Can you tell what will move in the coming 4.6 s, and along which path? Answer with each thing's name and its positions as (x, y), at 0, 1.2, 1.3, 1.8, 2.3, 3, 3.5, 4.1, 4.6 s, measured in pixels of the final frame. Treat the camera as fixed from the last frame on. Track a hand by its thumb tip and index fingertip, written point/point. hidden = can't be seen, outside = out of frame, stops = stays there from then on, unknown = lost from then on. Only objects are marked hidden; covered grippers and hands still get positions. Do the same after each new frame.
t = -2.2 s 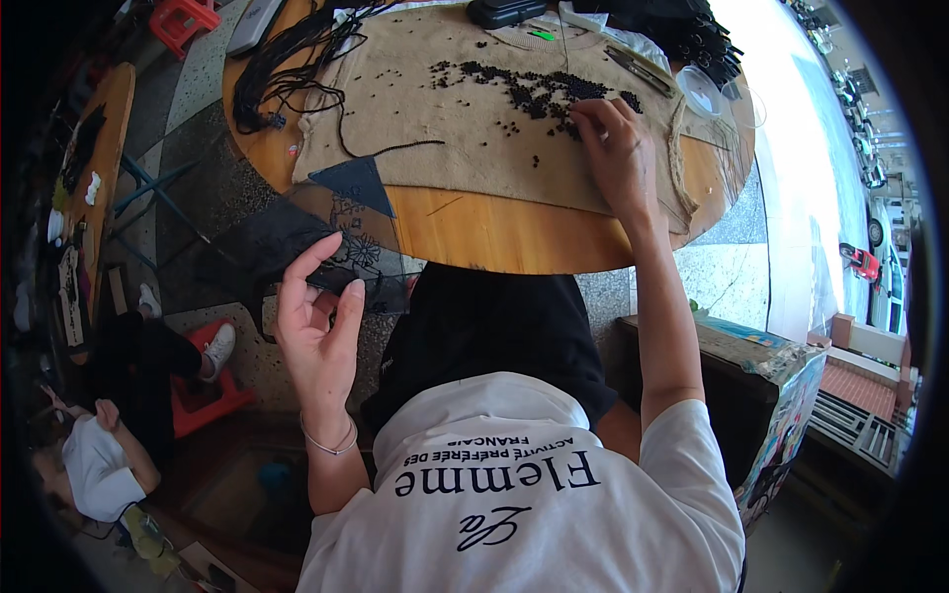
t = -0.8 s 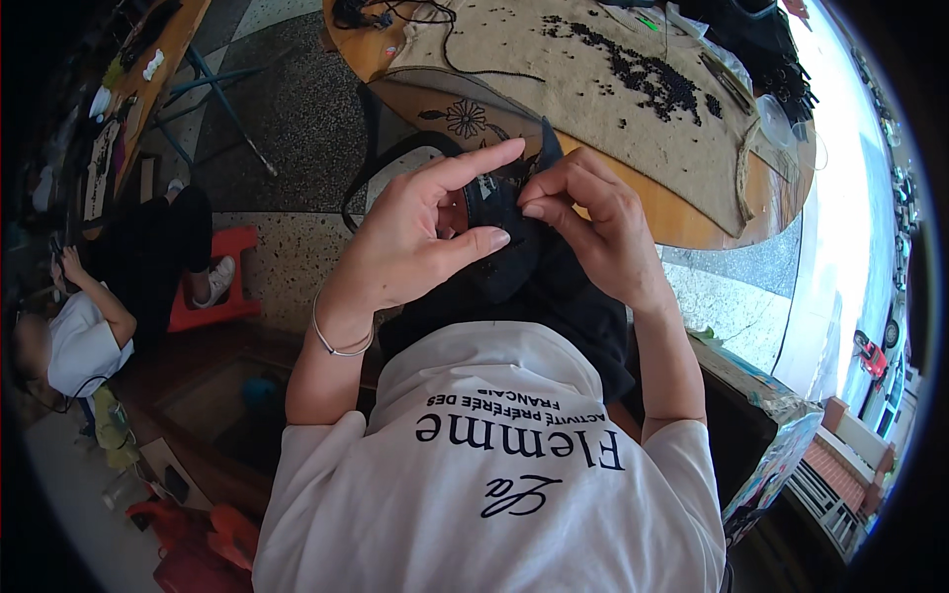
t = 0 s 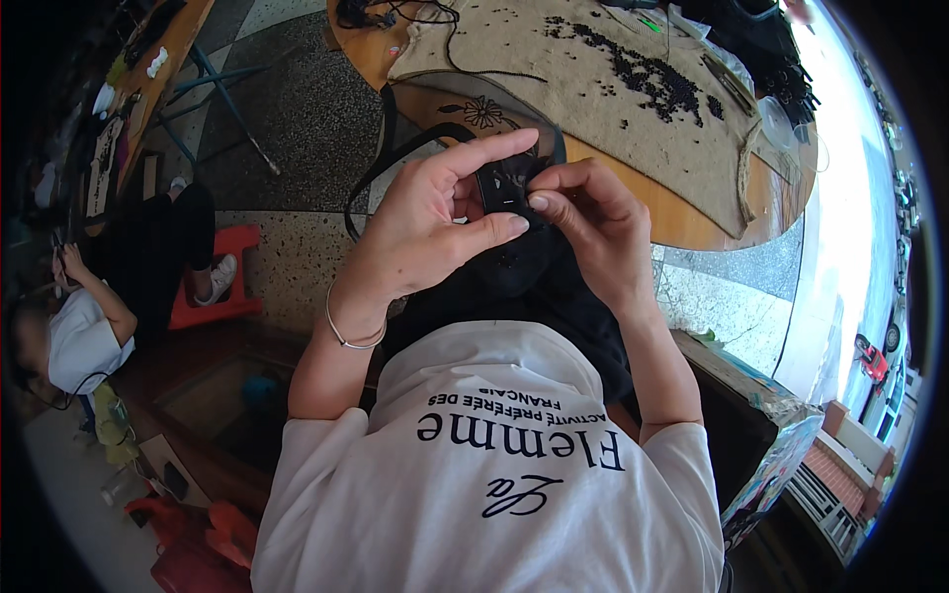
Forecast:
black embroidered mesh fabric piece: (482, 133) (219, 192) (221, 202) (288, 137) (422, 96) (430, 99) (439, 100) (440, 103) (441, 108)
sewing needle with thread: (515, 203) hidden hidden (781, 212) (684, 116) (719, 120) (698, 153) (695, 146) (689, 129)
left hand: (521, 230)/(531, 140) (258, 181)/(231, 164) (237, 195)/(216, 182) (270, 162)/(256, 134) (423, 150)/(394, 94) (432, 144)/(412, 95) (434, 148)/(419, 101) (435, 152)/(422, 108) (458, 156)/(435, 105)
right hand: (537, 201)/(538, 189) (868, 442)/(868, 440) (862, 449)/(861, 449) (791, 238)/(791, 229) (695, 125)/(697, 119) (722, 131)/(724, 120) (709, 164)/(711, 154) (704, 158)/(705, 151) (700, 152)/(697, 138)

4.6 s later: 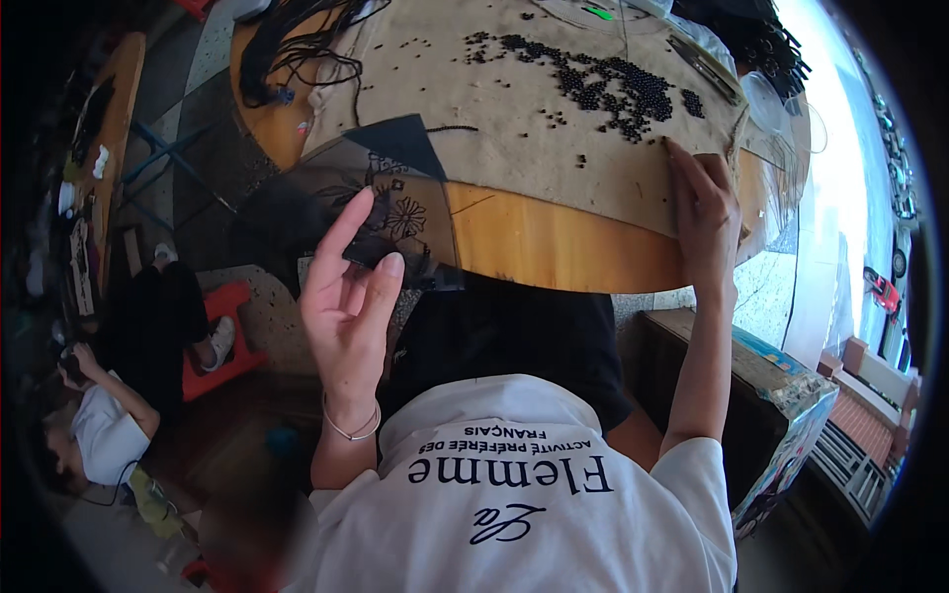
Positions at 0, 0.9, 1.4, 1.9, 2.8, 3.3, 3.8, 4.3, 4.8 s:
black embroidered mesh fabric piece: (356, 208) (343, 308) (370, 343) (404, 331) (414, 349) (383, 362) (102, 330) (132, 305) (303, 252)
sewing needle with thread: (663, 139) (478, 364) (500, 355) (514, 359) (525, 370) (509, 411) (628, 257) (677, 173) (699, 131)
left hand: (387, 261)/(349, 203) (476, 371)/(422, 287) (481, 393)/(464, 321) (488, 398)/(488, 311) (502, 414)/(508, 331) (497, 367)/(514, 327) (132, 294)/(98, 279) (151, 292)/(120, 280) (341, 309)/(290, 256)
right hand: (679, 167)/(674, 149) (510, 381)/(505, 369) (527, 365)/(530, 355) (532, 369)/(531, 359) (531, 380)/(533, 368) (556, 390)/(570, 388) unknown

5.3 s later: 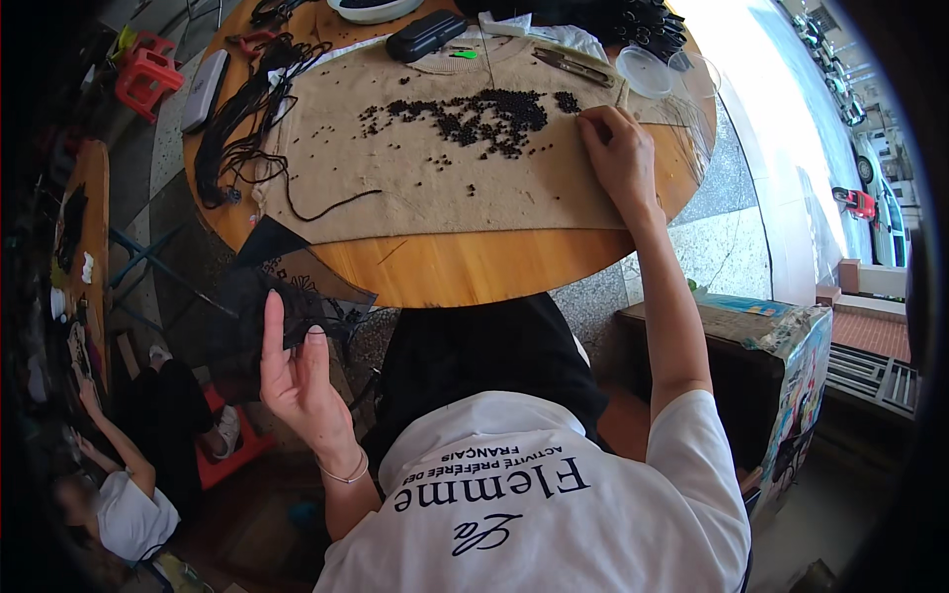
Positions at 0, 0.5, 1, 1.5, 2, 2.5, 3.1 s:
black embroidered mesh fabric piece: (282, 291) (270, 302) (265, 305) (298, 325) (321, 341) (319, 349) (329, 346)
sewing needle with thread: (574, 116) (580, 114) (579, 103) (573, 138) (404, 359) (411, 362) (429, 349)
left hand: (314, 334)/(275, 301) (306, 337)/(268, 306) (295, 347)/(273, 306) (350, 341)/(308, 293) (400, 361)/(348, 310) (410, 366)/(368, 319) (419, 371)/(389, 315)
right hand: (587, 121)/(590, 115) (593, 122)/(596, 116) (591, 117)/(588, 103) (589, 142)/(587, 135) (429, 366)/(419, 353) (441, 369)/(430, 360) (462, 346)/(437, 344)

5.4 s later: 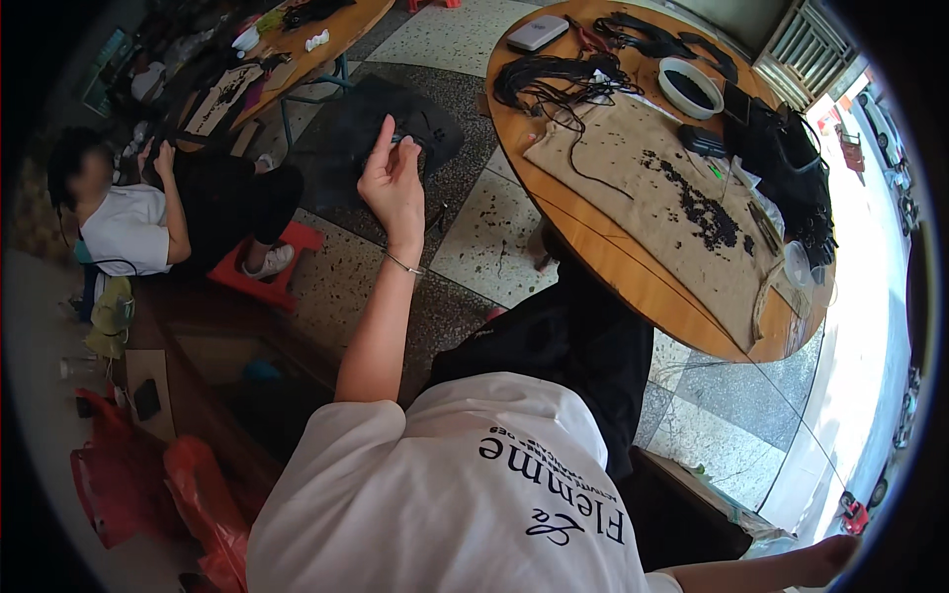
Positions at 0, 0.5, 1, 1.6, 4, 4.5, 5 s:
black embroidered mesh fabric piece: (378, 133) (361, 153) (451, 152) (534, 151) (542, 167) (542, 168) (558, 175)
sewing needle with thread: hidden hidden (769, 325) (721, 249) (713, 259) (714, 257) (712, 247)
left hand: (413, 142)/(391, 117) (353, 155)/(341, 144) (438, 162)/(423, 135) (533, 188)/(515, 150) (534, 194)/(517, 159) (535, 196)/(518, 162) (559, 217)/(545, 171)

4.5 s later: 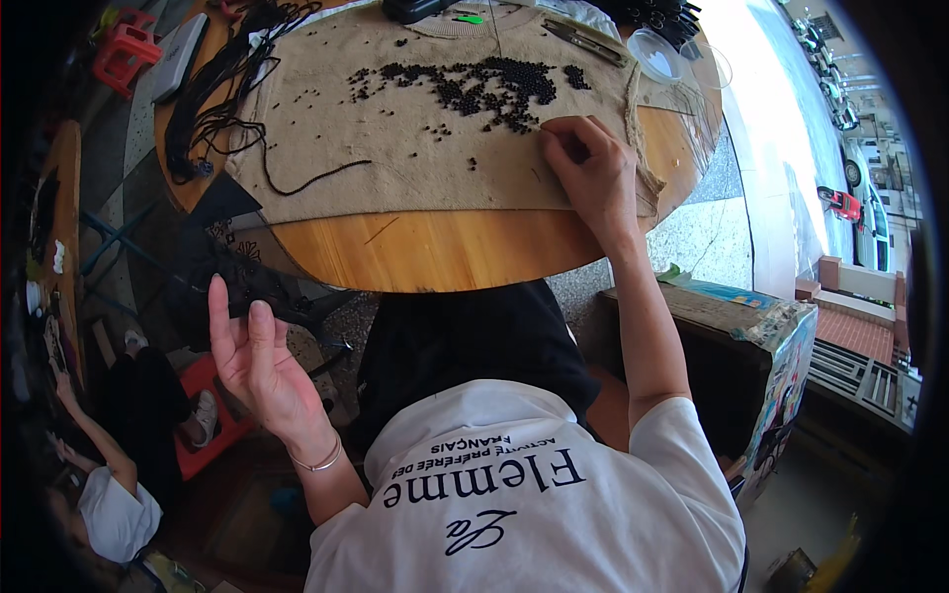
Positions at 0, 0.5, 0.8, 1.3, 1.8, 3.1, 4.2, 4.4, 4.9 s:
black embroidered mesh fabric piece: (237, 259) (246, 267) (243, 303) (249, 350) (273, 363) (332, 359) (326, 333) (321, 329) (368, 323)
sewing needle with thread: (537, 129) (526, 118) (518, 189) (366, 378) (390, 372) (421, 331) (429, 349) (463, 282) (506, 270)
left hand: (254, 307)/(215, 278) (289, 314)/(236, 273) (310, 328)/(244, 280) (365, 380)/(267, 327) (389, 376)/(316, 362) (411, 361)/(394, 360) (433, 390)/(383, 324) (425, 385)/(366, 316) (434, 384)/(387, 314)
right hand: (550, 137)/(551, 127) (545, 127)/(537, 113) (532, 207)/(524, 189) (402, 390)/(389, 377) (418, 366)/(430, 318) (428, 349)/(439, 328) (447, 352)/(456, 344) (485, 311)/(493, 288) (464, 321)/(434, 324)

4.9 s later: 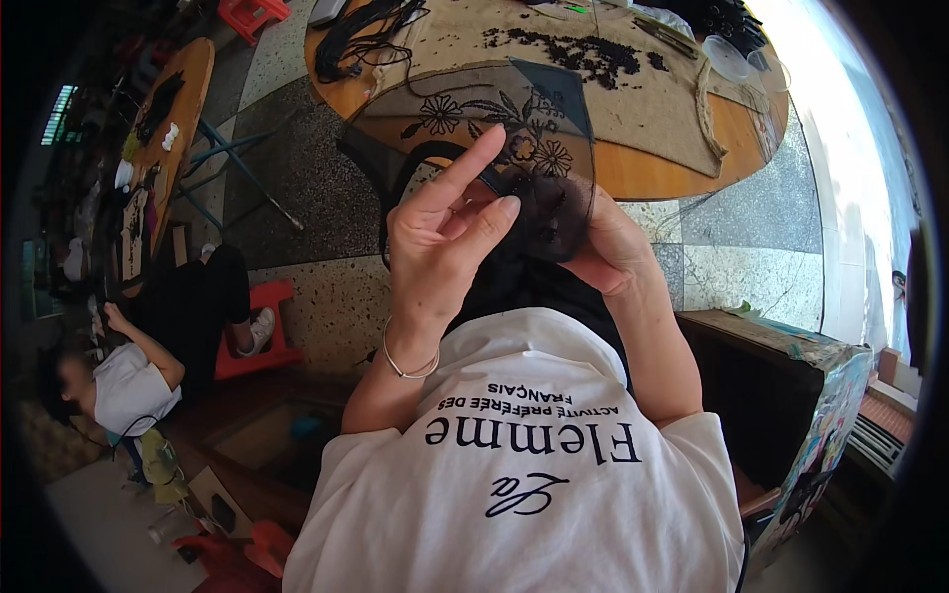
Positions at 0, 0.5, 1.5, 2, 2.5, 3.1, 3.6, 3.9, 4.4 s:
black embroidered mesh fabric piece: (477, 133) (453, 129) (262, 177) (214, 217) (253, 200) (401, 146) (445, 139) (466, 139) (476, 140)
sewing needle with thread: (584, 141) (613, 148) hidden hidden hidden (509, 236) (523, 186) (522, 197) (537, 194)
left hand: (514, 205)/(493, 133) (478, 166)/(460, 124) (230, 186)/(227, 167) (182, 221)/(181, 203) (314, 197)/(268, 151) (466, 212)/(471, 137) (510, 226)/(491, 132) (519, 231)/(502, 141) (527, 231)/(510, 147)
right hand: (547, 174)/(523, 172) (630, 161)/(619, 143) (873, 310)/(870, 304) (865, 332)/(860, 332) (858, 227)/(850, 211) (522, 214)/(502, 189) (540, 186)/(534, 182) (535, 194)/(529, 198) (548, 206)/(553, 190)

